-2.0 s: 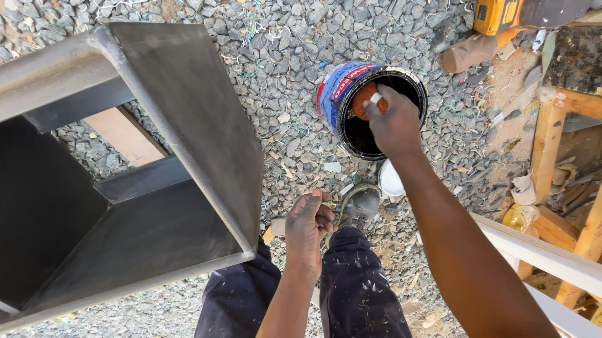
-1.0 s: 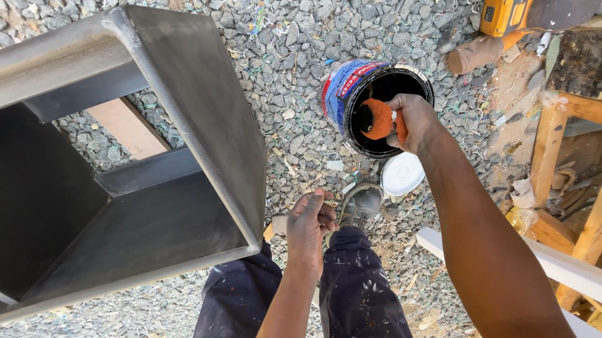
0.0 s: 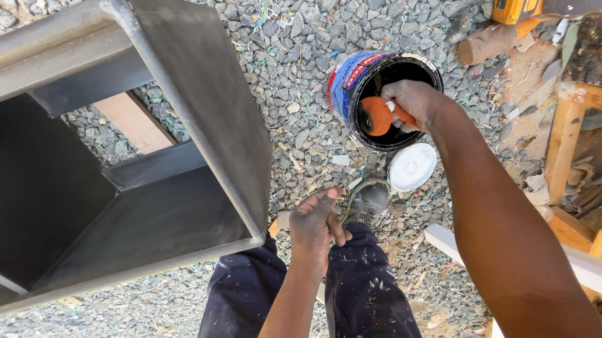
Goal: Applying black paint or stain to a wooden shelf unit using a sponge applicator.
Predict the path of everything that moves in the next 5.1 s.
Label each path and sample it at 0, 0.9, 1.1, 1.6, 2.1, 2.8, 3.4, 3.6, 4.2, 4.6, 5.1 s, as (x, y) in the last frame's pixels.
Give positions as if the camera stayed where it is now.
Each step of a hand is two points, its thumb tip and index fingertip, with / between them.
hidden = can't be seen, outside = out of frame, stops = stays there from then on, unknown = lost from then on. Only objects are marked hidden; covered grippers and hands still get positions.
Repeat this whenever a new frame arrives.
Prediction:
orange sponge applicator: (377, 115) (281, 164) (274, 197) (278, 279) (290, 181) (269, 241) (306, 168) (268, 112) (402, 116) (376, 93) (390, 104)
left hand: (332, 192)/(343, 193) (243, 157)/(240, 170) (289, 74)/(274, 77) (280, 41)/(259, 55) (263, 44)/(240, 46) (290, 95)/(257, 74) (294, 87)/(254, 66) (292, 86)/(252, 65) (288, 100)/(254, 77) (293, 93)/(268, 63) (292, 92)/(259, 64)
right hand: (384, 102)/(385, 107) (286, 159)/(280, 151) (281, 199)/(274, 184) (295, 289)/(277, 255) (306, 173)/(293, 190) (278, 248)/(268, 227) (292, 181)/(316, 144) (277, 102)/(277, 120) (395, 123)/(402, 113) (379, 97)/(380, 96) (407, 112)/(412, 105)

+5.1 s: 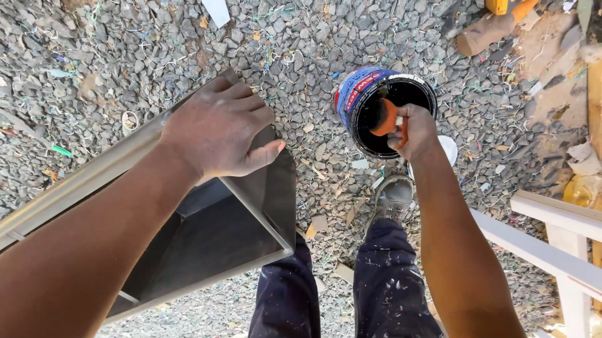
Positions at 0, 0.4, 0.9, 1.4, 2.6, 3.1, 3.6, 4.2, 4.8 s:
orange sponge applicator: (385, 117) (380, 127) (303, 156) (271, 149) (266, 130) (259, 115) (252, 103) (345, 170) (374, 100)
left hand: (284, 148)/(260, 126) (283, 147)/(264, 122) (234, 85)/(228, 92) (231, 100)/(221, 90) (232, 84)/(222, 78) (213, 71)/(224, 73) (196, 58)/(217, 55) (208, 87)/(207, 81) (333, 169)/(328, 162)
right hand: (402, 122)/(404, 115) (384, 117)/(390, 121) (313, 151)/(305, 141) (278, 139)/(273, 154) (274, 116)/(279, 133) (266, 104)/(262, 104) (256, 95)/(254, 93) (355, 170)/(355, 164) (376, 101)/(383, 91)

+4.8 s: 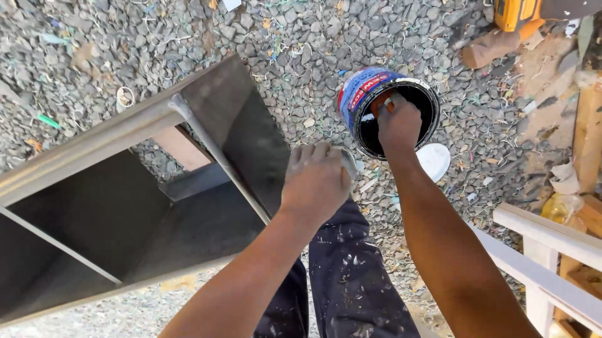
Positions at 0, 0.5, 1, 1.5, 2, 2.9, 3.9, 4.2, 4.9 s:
orange sponge applicator: (382, 105) (386, 118) (367, 123) (246, 119) (237, 149) (230, 115) (253, 127) (150, 108) (212, 223)
left hand: (341, 170)/(337, 163) (332, 148)/(324, 142) (210, 37)/(203, 59) (183, 67)/(172, 106) (170, 60)/(161, 92) (157, 57)/(169, 89) (86, 55)/(129, 48) (32, 174)/(90, 149) (96, 290)/(134, 273)
right hand: (383, 106)/(391, 97) (399, 108)/(396, 116) (377, 116)/(363, 112) (255, 118)/(250, 108) (244, 143)/(239, 141) (245, 101)/(239, 93) (263, 121)/(266, 104) (142, 115)/(143, 86) (224, 227)/(206, 224)

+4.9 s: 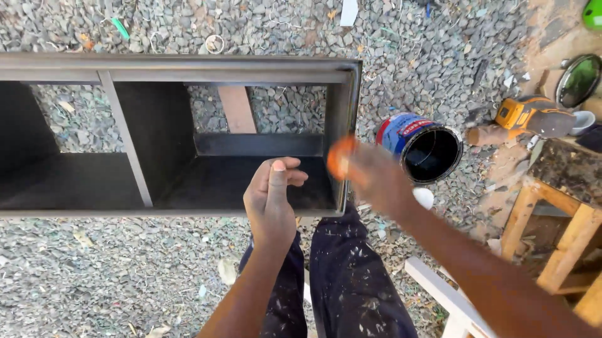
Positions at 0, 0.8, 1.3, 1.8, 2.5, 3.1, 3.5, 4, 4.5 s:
orange sponge applicator: (341, 158) (320, 178) (292, 225) (342, 112) (346, 152) (347, 241) (418, 173) (437, 158) (426, 142)
left hand: (274, 164)/(299, 165) (275, 176)/(294, 181) (270, 188)/(290, 194) (272, 194)/(292, 197) (246, 208)/(267, 209) (305, 208)/(318, 208) (368, 220)/(372, 224) (419, 224)/(414, 229) (413, 200)/(408, 196)
right hand: (347, 165)/(339, 156) (326, 180)/(331, 186) (288, 234)/(296, 215) (328, 127)/(328, 125) (347, 154)/(351, 146) (359, 246)/(348, 243) (437, 175)/(418, 167) (436, 161)/(449, 155) (426, 144)/(431, 152)

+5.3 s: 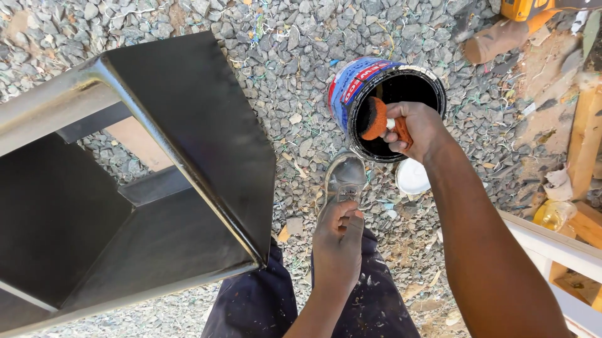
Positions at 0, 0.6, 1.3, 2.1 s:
orange sponge applicator: (374, 119) (378, 144) (270, 204) (297, 189)
left hand: (359, 215)/(359, 205) (377, 240)/(381, 233) (395, 268)/(409, 264) (429, 299)/(438, 293)
right hand: (392, 117)/(389, 113) (391, 132)/(397, 142) (282, 204)/(275, 188) (306, 190)/(304, 179)

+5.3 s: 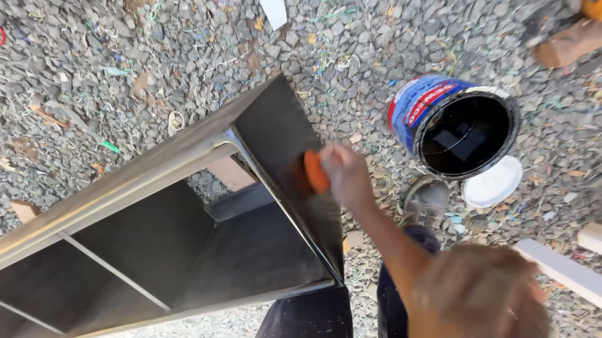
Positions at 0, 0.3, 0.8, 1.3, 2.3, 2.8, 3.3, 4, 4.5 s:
orange sponge applicator: (316, 172) (322, 266) (456, 117) (450, 113) (451, 129) (448, 118) (446, 133) (447, 137) (346, 149)
left hand: (525, 264)/(526, 254) (340, 235)/(343, 233) (523, 259)/(505, 238) (503, 248)/(488, 230) (486, 242)/(475, 228) (483, 242)/(472, 226) (483, 238)/(469, 224) (481, 230)/(467, 215) (514, 244)/(515, 225)
right hand: (327, 156)/(321, 158) (386, 200)/(381, 193) (460, 120)/(466, 118) (458, 116)/(456, 113) (448, 132)/(465, 119) (449, 121)/(455, 114) (463, 132)/(454, 124) (467, 128)/(460, 131) (354, 147)/(352, 134)

